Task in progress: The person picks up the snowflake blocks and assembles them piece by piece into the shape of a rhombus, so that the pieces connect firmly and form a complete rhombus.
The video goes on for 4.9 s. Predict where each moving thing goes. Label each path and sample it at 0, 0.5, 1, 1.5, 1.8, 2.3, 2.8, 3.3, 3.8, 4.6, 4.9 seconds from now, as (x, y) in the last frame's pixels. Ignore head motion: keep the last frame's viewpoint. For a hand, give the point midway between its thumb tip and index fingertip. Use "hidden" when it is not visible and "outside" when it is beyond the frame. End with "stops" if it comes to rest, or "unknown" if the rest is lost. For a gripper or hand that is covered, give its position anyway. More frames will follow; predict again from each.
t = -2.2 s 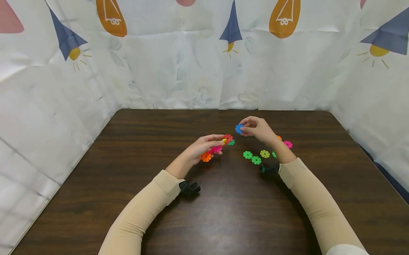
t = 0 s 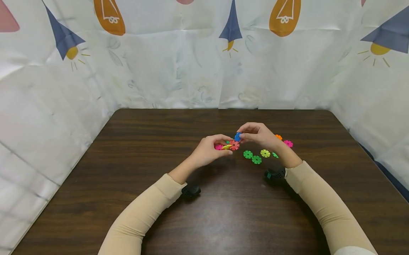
multicolored snowflake block chain: (222, 147) (222, 144) (223, 145) (218, 146) (217, 146) (214, 144) stops
blue snowflake block: (237, 137) (238, 135) (237, 136) (233, 137) (232, 136) stops
teal snowflake block: (228, 142) (228, 142) (228, 142) (228, 142) (228, 142) (228, 142) (230, 142) (231, 141) (234, 131) stops
left hand: (228, 147) (228, 144) (228, 144) (224, 146) (222, 145) stops
right hand: (234, 135) (234, 134) (234, 135) (231, 136) (230, 135) (228, 139) (226, 141) (227, 141) (229, 129) stops

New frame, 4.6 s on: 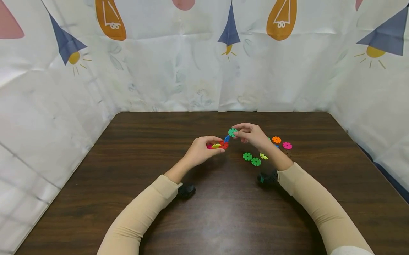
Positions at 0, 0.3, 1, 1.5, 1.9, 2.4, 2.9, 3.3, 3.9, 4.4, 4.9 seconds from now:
right hand: (228, 131) (228, 131) (226, 132) (227, 133) (228, 134) (227, 133) (236, 134) (241, 141) (244, 156) stops

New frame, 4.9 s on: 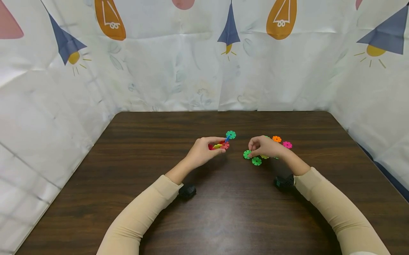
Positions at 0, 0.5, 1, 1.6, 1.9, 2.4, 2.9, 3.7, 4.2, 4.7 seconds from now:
blue snowflake block: (228, 140) (229, 141) (230, 142) (231, 144) (231, 145) (231, 144) (233, 146) stops
teal snowflake block: (231, 135) (232, 136) (234, 138) (235, 139) (236, 141) (238, 141) (239, 144) stops
green snowflake block: (247, 154) (247, 139) (244, 134) (242, 134) (243, 135) (243, 137) (244, 139) stops
left hand: (220, 146) (222, 146) (223, 148) (224, 149) (225, 151) (225, 150) (226, 152) stops
right hand: (245, 155) (245, 139) (242, 133) (239, 133) (239, 134) (239, 136) (241, 138) stops

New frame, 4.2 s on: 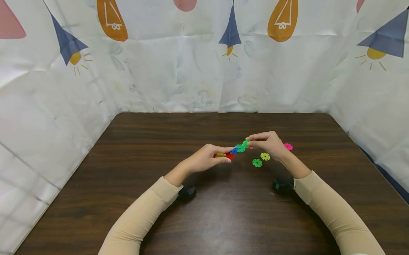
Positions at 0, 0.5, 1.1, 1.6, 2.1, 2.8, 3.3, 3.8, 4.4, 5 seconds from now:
multicolored snowflake block chain: (219, 155) (217, 153) (219, 156) (217, 155) (219, 143) (222, 140) (223, 140) (220, 139) stops
blue snowflake block: (235, 151) (234, 149) (233, 151) (234, 149) (237, 142) (239, 139) (240, 139) (237, 137) stops
teal snowflake block: (240, 148) (241, 146) (239, 146) (240, 144) (244, 139) (246, 137) (247, 137) (243, 134) (241, 134) (241, 137)
green snowflake block: (245, 144) (245, 142) (245, 141) (246, 139) (249, 135) (252, 133) (253, 133) (250, 130) (247, 131) (248, 135)
left hand: (227, 156) (227, 155) (225, 155) (217, 148) (204, 134) (201, 132) (201, 135) (198, 134) stops
right hand: (242, 142) (242, 141) (242, 141) (243, 139) (248, 136) (250, 132) (252, 132) (261, 129) (263, 140) (263, 140)

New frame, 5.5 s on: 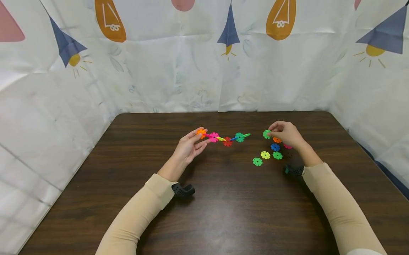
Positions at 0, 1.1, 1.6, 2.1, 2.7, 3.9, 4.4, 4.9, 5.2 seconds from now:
multicolored snowflake block chain: (217, 138) (226, 142) (228, 143) stops
blue snowflake block: (233, 140) (242, 145) (244, 147) (245, 149) (246, 151) hidden hidden (246, 150) (245, 151)
teal snowflake block: (239, 137) (248, 143) (250, 146) (251, 149) (252, 151) stops
green snowflake block: (247, 135) (255, 142) (257, 145) hidden hidden hidden hidden hidden hidden
green snowflake block: (267, 134) (246, 125) (234, 127) (226, 131) (224, 134) (222, 135) stops
left hand: (196, 130) (206, 132) (208, 133) (210, 134) stops
right hand: (263, 133) (241, 124) (230, 125) (221, 129) (219, 133) (219, 137) stops

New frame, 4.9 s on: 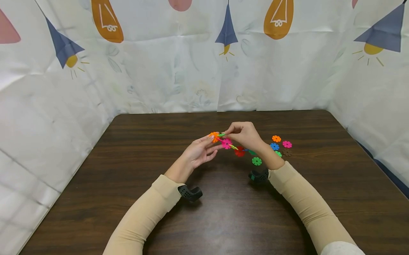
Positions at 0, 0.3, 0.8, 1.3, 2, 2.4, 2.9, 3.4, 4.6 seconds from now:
green snowflake block: (221, 135) (220, 136) (220, 139) (219, 140) (219, 141) (219, 140) (219, 141) stops
left hand: (209, 136) (208, 137) (208, 139) (207, 140) (208, 140) (208, 140) (208, 142) (208, 144) (209, 146)
right hand: (219, 137) (217, 138) (216, 140) (215, 142) (215, 143) (215, 142) (216, 143) stops

